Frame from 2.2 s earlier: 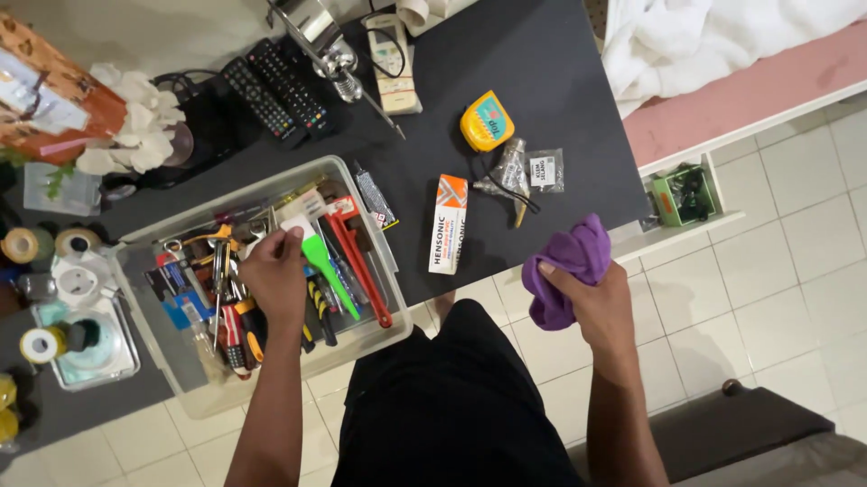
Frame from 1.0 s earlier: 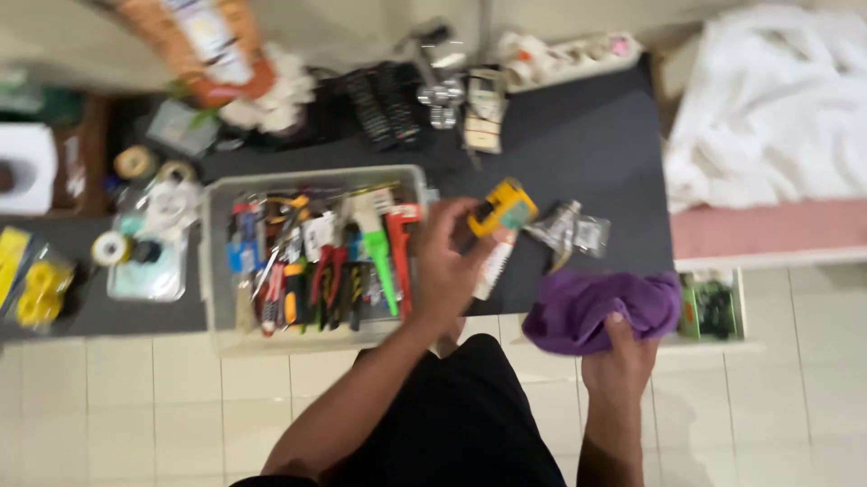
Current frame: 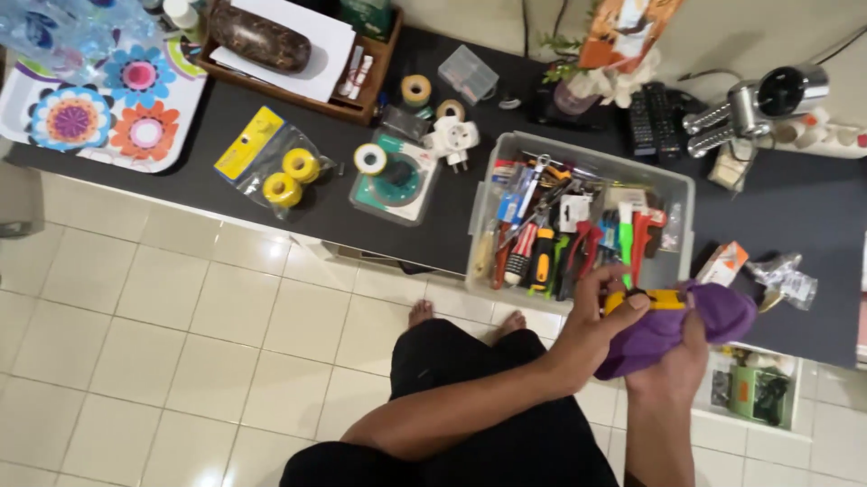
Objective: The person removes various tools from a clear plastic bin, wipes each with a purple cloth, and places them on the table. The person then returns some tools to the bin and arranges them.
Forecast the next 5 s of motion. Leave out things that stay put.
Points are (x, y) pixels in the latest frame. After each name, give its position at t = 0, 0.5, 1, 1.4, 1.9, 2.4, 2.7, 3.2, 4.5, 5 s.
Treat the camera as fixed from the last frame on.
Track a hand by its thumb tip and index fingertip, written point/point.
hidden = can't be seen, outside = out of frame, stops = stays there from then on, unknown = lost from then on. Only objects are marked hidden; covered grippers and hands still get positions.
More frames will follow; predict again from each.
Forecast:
purple cloth: (677, 325) (616, 333) (680, 346) (680, 364) (760, 355) (816, 299) (730, 319) (730, 266) (638, 277) (864, 251)
yellow tape measure: (645, 300) (582, 298) (604, 352) (657, 337) (747, 303) (745, 278) (693, 227) (672, 267) (566, 244) (511, 234)
left hand: (644, 309)/(628, 273) (577, 293)/(595, 283) (612, 358)/(628, 335) (675, 340)/(677, 294) (780, 312)/(774, 267) (759, 282)/(743, 243) (712, 247)/(690, 207) (694, 272)/(691, 254) (589, 250)/(557, 230) (515, 213)/(506, 226)
right hand: (692, 304)/(679, 296) (604, 319)/(649, 306) (683, 329)/(685, 337) (710, 384)/(728, 361) (694, 368)/(712, 333) (769, 290)/(776, 265) (691, 313)/(706, 313) (694, 278)/(714, 265) (609, 272)/(622, 261) (842, 235)/(844, 237)

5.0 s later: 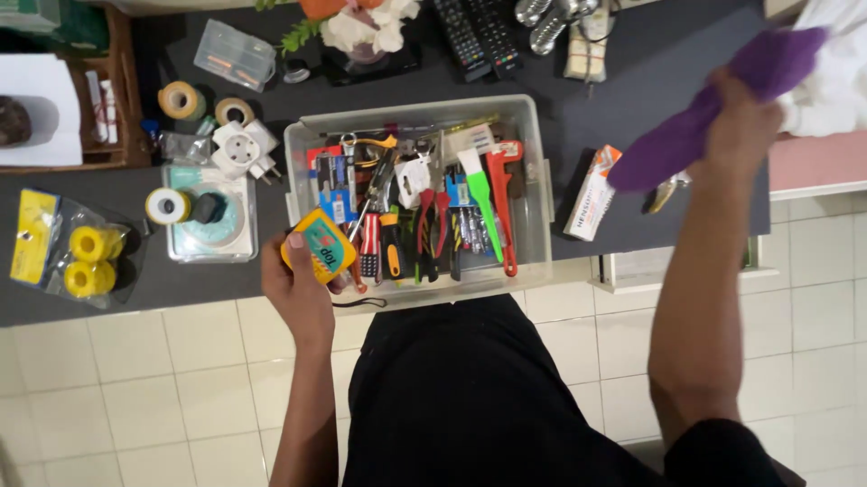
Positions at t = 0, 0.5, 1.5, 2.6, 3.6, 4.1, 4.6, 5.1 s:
purple cloth: (725, 101) (669, 67) (677, 53) stops
yellow tape measure: (320, 246) (294, 250) (355, 248) (376, 256) (372, 256) (349, 262) (552, 237) (589, 189)
white and orange Hensonic box: (593, 193) (593, 193) (622, 135) (664, 113) (654, 114) stops
red-handled long-nose pliers: (432, 221) (432, 221) (432, 221) (432, 221) (432, 221) (433, 213) (595, 208) (628, 199)
left hand: (292, 235)/(304, 244) (259, 243)/(280, 254) (324, 237)/(334, 244) (347, 242)/(359, 250) (344, 242)/(357, 250) (324, 246)/(337, 251) (549, 242)/(529, 224) (582, 196)/(568, 177)
right hand: (710, 78)/(715, 78) (659, 56)/(703, 26) (632, 148)/(662, 130) (643, 138)/(667, 115) (586, 129)/(602, 113) (407, 231)/(456, 177) (571, 255)/(604, 206) (629, 229)/(648, 196)

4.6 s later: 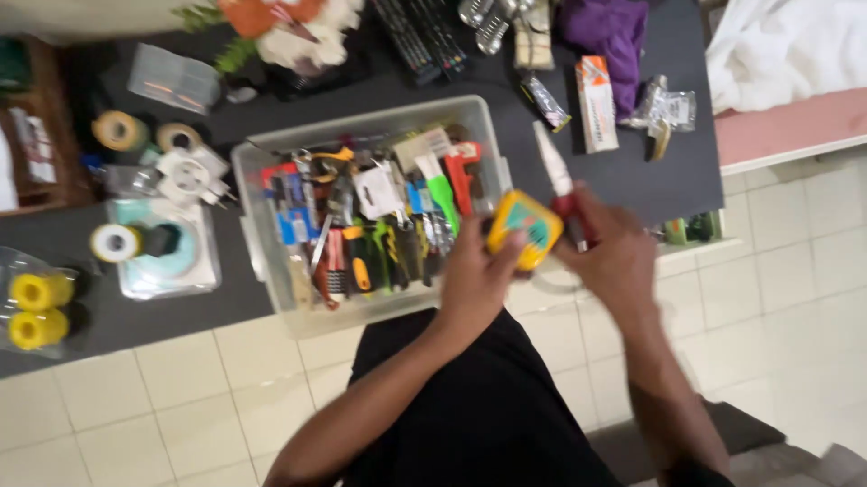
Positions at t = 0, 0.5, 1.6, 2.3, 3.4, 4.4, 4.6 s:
yellow tape measure: (524, 227) (556, 176) (572, 166) stops
red-handled long-nose pliers: (564, 193) (595, 180) (628, 183) stops
orange and black screwdriver: (358, 258) (358, 258) (358, 258) (360, 244) (598, 129) (548, 154) (548, 154)
stars-and-stripes screwdriver: (335, 266) (335, 266) (335, 266) (343, 243) (593, 136) (611, 160) (611, 160)
blue-carded spanner and tool packs: (293, 214) (293, 214) (293, 214) (317, 216) (332, 196) (275, 230) (269, 252)
left hand: (523, 233)/(502, 217) (551, 183)/(535, 166) (371, 239)/(353, 230) (346, 261)/(351, 249) (347, 231)/(337, 213) (290, 244)/(277, 240) (276, 265)/(263, 270)
right hand: (547, 242)/(571, 190) (601, 209)/(614, 174) (435, 242)/(443, 219) (337, 256)/(374, 247) (589, 144)/(600, 134) (373, 224)/(355, 214) (363, 218)/(359, 215)

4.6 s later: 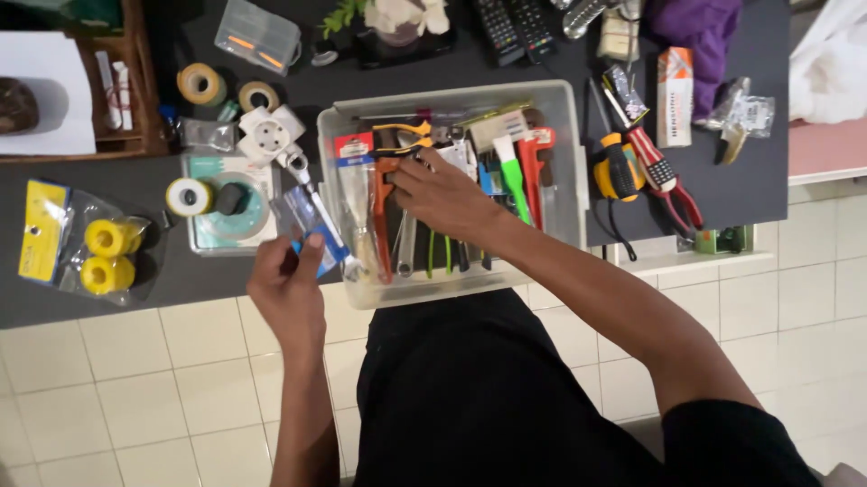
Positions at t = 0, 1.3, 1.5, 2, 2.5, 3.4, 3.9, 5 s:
blue-carded spanner and tool packs: (313, 223) (643, 83) stops
spanner on white and blue card: (458, 160) hidden hidden (457, 155) (601, 168) (696, 75) (696, 91) (696, 91)
small orange-handled pliers: (405, 135) (405, 135) (405, 135) (414, 138) (423, 141) (667, 76) (669, 103) (669, 103)
green-handled cutters: (440, 248) (440, 248) (440, 248) (440, 248) (440, 248) (440, 248) (440, 248) (444, 211)
left hand: (320, 237)/(306, 242) (661, 126)/(654, 120) (608, 155)/(608, 155) (416, 149)/(423, 119) (427, 160)/(413, 135) (681, 90)/(653, 92) (600, 198)/(593, 198) (442, 234)/(428, 231)
right hand: (407, 197)/(404, 193) (696, 112)/(711, 116) (662, 139)/(658, 128) (449, 179)/(474, 152) (609, 189)/(601, 185) (722, 85)/(714, 89) (709, 134)/(697, 127) (476, 219)/(495, 219)

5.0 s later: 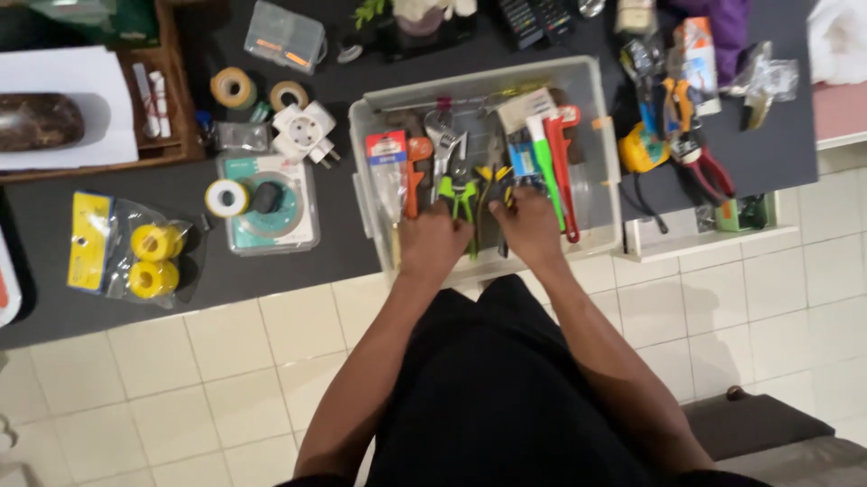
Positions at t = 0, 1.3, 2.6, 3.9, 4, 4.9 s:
green-handled cutters: (458, 196) (723, 66) (722, 102) stops
yellow and black pliers: (494, 179) (732, 50) (741, 77) stops
green brush with white bristles: (543, 158) (543, 158) (518, 152) (605, 83) (619, 78) (637, 45)
silver adjustable wrench: (442, 160) (442, 160) (442, 182) (588, 190) (603, 186) (624, 114)
left hand: (457, 219)/(443, 217) (723, 103)/(714, 102) (464, 200)/(446, 205) (615, 220)/(596, 223) (637, 215)/(616, 220) (427, 195)/(403, 171)
right hand: (489, 204)/(507, 203) (739, 80)/(737, 93) (493, 185)/(532, 150) (601, 114)/(610, 105) (614, 104)/(629, 88) (615, 84)/(651, 42)

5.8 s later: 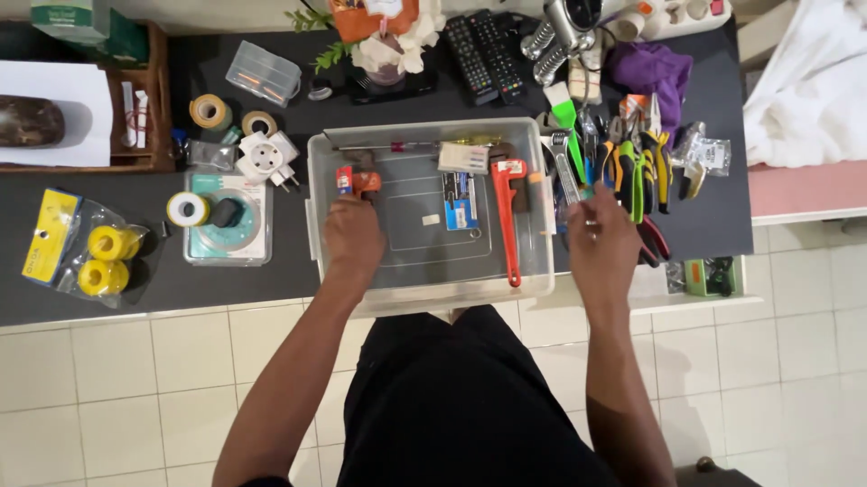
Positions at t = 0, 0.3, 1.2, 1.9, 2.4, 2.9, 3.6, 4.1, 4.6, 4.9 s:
orange pipe wrench and packaged scraper: (356, 200) (366, 206) (642, 181) (612, 162) (602, 174) stops
thin screwdriver with red collar: (398, 146) (398, 146) (398, 146) (400, 161) (396, 178) (384, 207) (401, 218) (370, 222) (370, 217) (373, 213)
small spanner on blue card: (461, 206) (461, 206) (461, 206) (461, 206) (461, 206) (462, 206) (429, 238) (407, 238) (402, 229) (397, 223)
white packet and yellow tester screwdriver: (463, 156) (463, 156) (463, 156) (463, 156) (463, 156) (463, 156) (463, 156) (452, 173) (424, 167) (405, 211)
left hand: (361, 216)/(343, 212) (369, 233)/(357, 217) (515, 220)/(516, 197) (386, 180)/(391, 156) (373, 200)/(381, 184) (390, 222)/(389, 225) (419, 224)/(422, 233) (395, 232)/(393, 224) (397, 225)/(387, 217) (398, 212)/(393, 212)
right hand: (573, 209)/(590, 186) (496, 240)/(502, 218) (637, 159)/(647, 152) (597, 158)/(631, 145) (590, 157)/(629, 149) (448, 229)/(482, 202) (447, 215)/(446, 198) (470, 184)/(464, 164) (429, 194)/(433, 178) (407, 251)/(411, 220)

